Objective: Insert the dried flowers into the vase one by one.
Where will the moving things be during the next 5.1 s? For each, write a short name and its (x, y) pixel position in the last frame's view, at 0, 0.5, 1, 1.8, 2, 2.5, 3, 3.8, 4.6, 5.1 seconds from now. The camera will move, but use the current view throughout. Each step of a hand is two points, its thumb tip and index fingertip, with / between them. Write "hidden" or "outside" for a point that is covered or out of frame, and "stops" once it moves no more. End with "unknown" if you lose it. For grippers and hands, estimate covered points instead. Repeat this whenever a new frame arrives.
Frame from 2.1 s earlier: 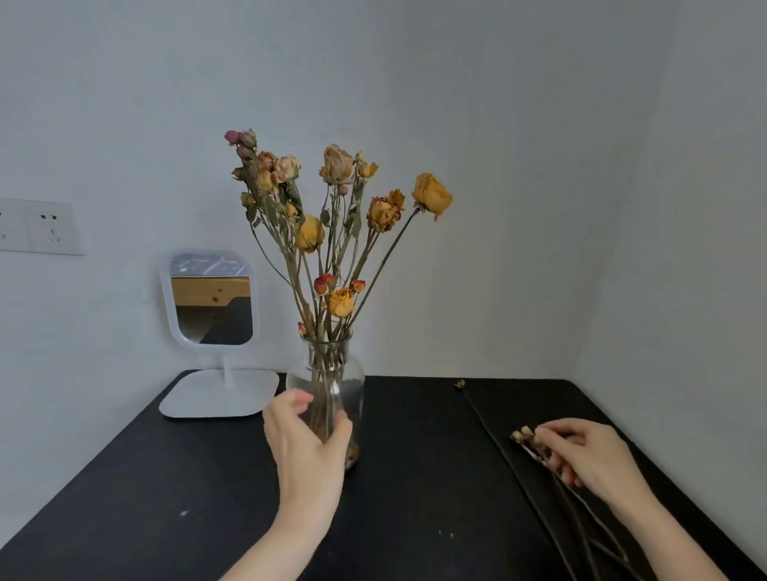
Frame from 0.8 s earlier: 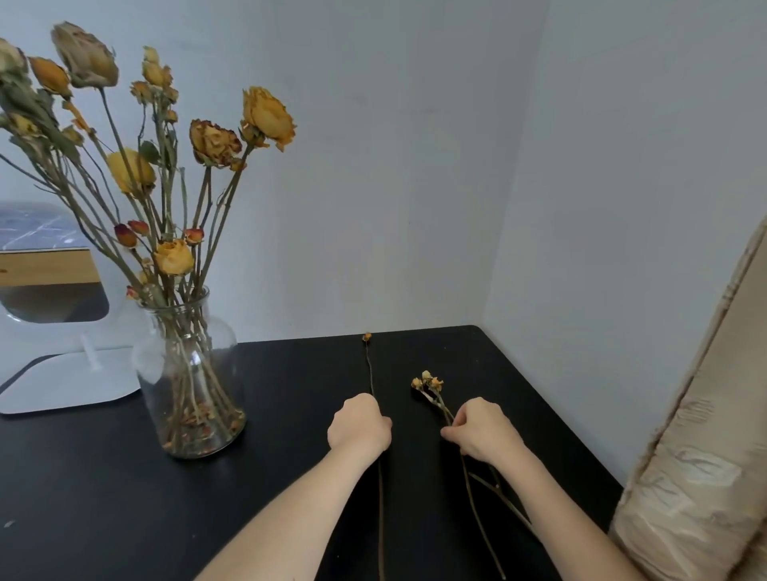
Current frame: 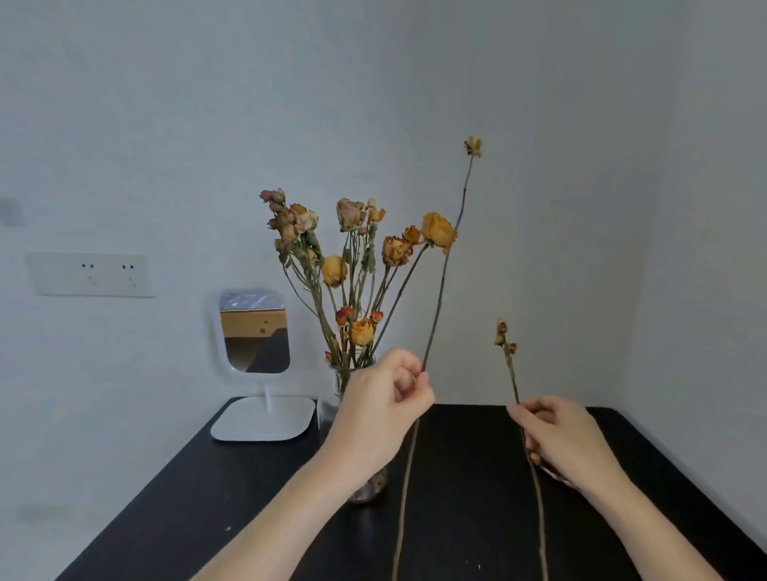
long dried stem with a single orange bloom: (424, 365) (237, 225) (207, 173) (315, 163) (320, 175) (349, 215) (356, 244) (374, 265) (355, 314) hidden
dried stem with a cluster of yellow buds: (529, 453) (461, 422) (457, 428) (461, 433) (457, 434) (455, 436) (454, 438) (454, 436) (447, 444) (451, 420)
left hand: (429, 377)/(431, 383) (244, 250)/(250, 261) (242, 225)/(246, 230) (324, 245)/(327, 247) (324, 247)/(326, 250) (349, 275)/(352, 283) (362, 276)/(359, 281) (373, 264)/(371, 276) (362, 280)/(360, 275) (374, 386)/(328, 364)
right hand: (506, 408)/(506, 411) (445, 391)/(444, 405) (439, 392)/(441, 406) (443, 396)/(444, 411) (440, 398)/(441, 411) (437, 400)/(439, 415) (435, 406)/(439, 420) (435, 410)/(439, 423) (429, 411)/(432, 421) (442, 386)/(440, 388)

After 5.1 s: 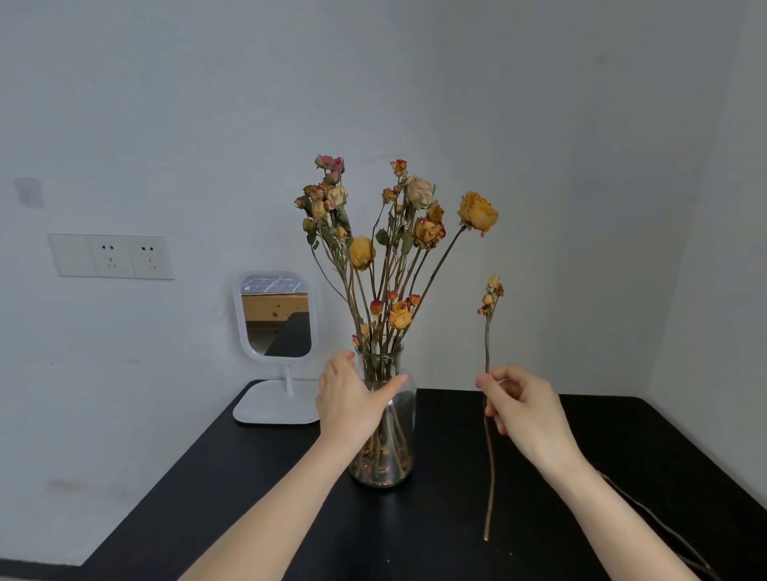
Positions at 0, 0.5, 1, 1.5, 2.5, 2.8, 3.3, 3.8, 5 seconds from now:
clear glass vase: (385, 422) (386, 430) (394, 441) (397, 447) (396, 445) (395, 444) (394, 442) (402, 445) (396, 442)
dried stem with a cluster of yellow buds: (487, 410) (486, 366) (529, 313) (522, 293) (416, 341) (401, 358) (396, 379) hidden hidden
forked dried stem with one small bud: (647, 512) (647, 512) (647, 512) (647, 512) (647, 512) (647, 512) (647, 512) (647, 512) (628, 451)
left hand: (404, 373)/(354, 350) (409, 374)/(383, 346) (418, 393)/(393, 354) (425, 394)/(399, 357) (419, 392)/(392, 356) (425, 396)/(397, 359) (425, 394)/(400, 357) (421, 395)/(401, 357) (410, 389)/(389, 359)
right hand: (477, 374)/(474, 377) (489, 345)/(476, 351) (535, 299)/(514, 310) (532, 280)/(511, 289) (417, 313)/(419, 323) (402, 331)/(407, 329) (397, 336)/(400, 332) (447, 357)/(450, 359) (595, 418)/(585, 412)

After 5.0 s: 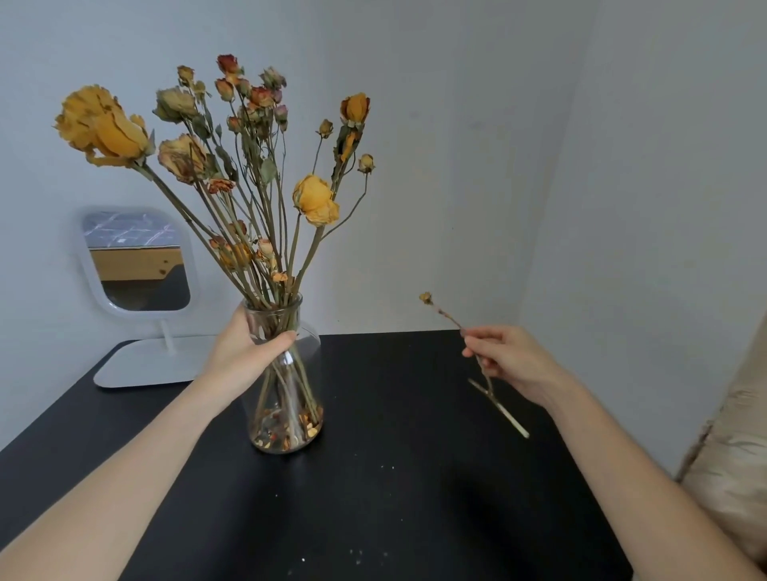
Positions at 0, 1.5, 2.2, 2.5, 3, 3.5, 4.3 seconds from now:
forked dried stem with one small bud: (481, 362) (245, 234) (221, 248) (227, 254) (228, 267) (241, 258) (239, 260)
bouquet of dried roses: (246, 177) (259, 187) stops
right hand: (466, 342)/(459, 338) (290, 259)/(289, 264) (268, 268)/(272, 278) (270, 272)/(277, 281) (265, 277)/(275, 287) (280, 259)/(284, 272) (277, 266)/(284, 280)

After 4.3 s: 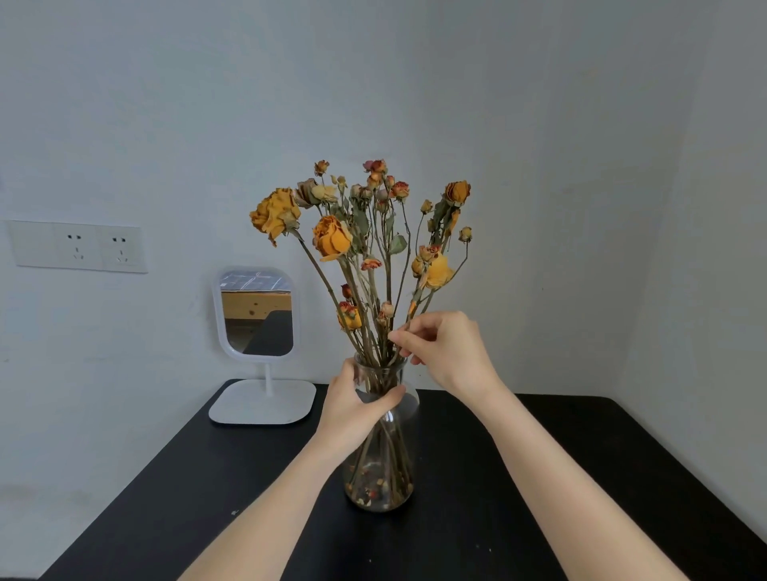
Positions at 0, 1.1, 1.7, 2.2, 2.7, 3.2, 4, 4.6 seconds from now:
left hand: (407, 388)/(384, 358) (368, 338)/(371, 339) (372, 343)/(374, 331) (398, 397)/(372, 364) (382, 396)/(374, 355) (399, 397)/(376, 348) (381, 365)/(351, 343) (370, 355)/(365, 331)
right hand: (389, 329)/(395, 343) (377, 348)/(377, 342) (379, 349)/(384, 345) (375, 381)/(370, 362) (384, 381)/(398, 371) (376, 377)/(387, 359) (389, 346)/(395, 357) (393, 344)/(397, 328)

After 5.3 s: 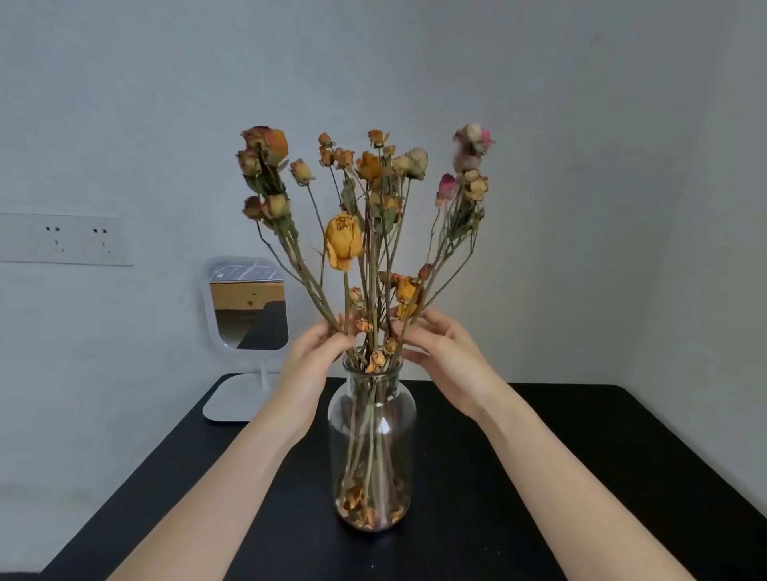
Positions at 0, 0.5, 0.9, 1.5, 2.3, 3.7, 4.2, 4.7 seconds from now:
clear glass vase: (373, 446) (373, 446) (373, 446) (376, 445) (380, 439) (386, 438) (387, 432) (394, 362)
bouquet of dried roses: (368, 236) (373, 238) (372, 242) (377, 242) (382, 239) (384, 242) (386, 240) (402, 214)
small orange petal: hidden (450, 481) (450, 481) (450, 481) (429, 403) hidden hidden hidden
left hand: (355, 336)/(369, 318) (363, 346)/(368, 319) (370, 357)/(368, 328) (389, 402)/(364, 357) (393, 398)/(369, 368) (411, 411)/(357, 365) (410, 471)/(367, 400) (409, 391)/(381, 341)
right hand: (391, 326)/(383, 313) (394, 338)/(383, 322) (413, 335)/(398, 320) (439, 430)/(427, 411) (427, 401)/(428, 402) (444, 340)/(432, 368) (370, 382)/(380, 356) (382, 323)/(393, 305)

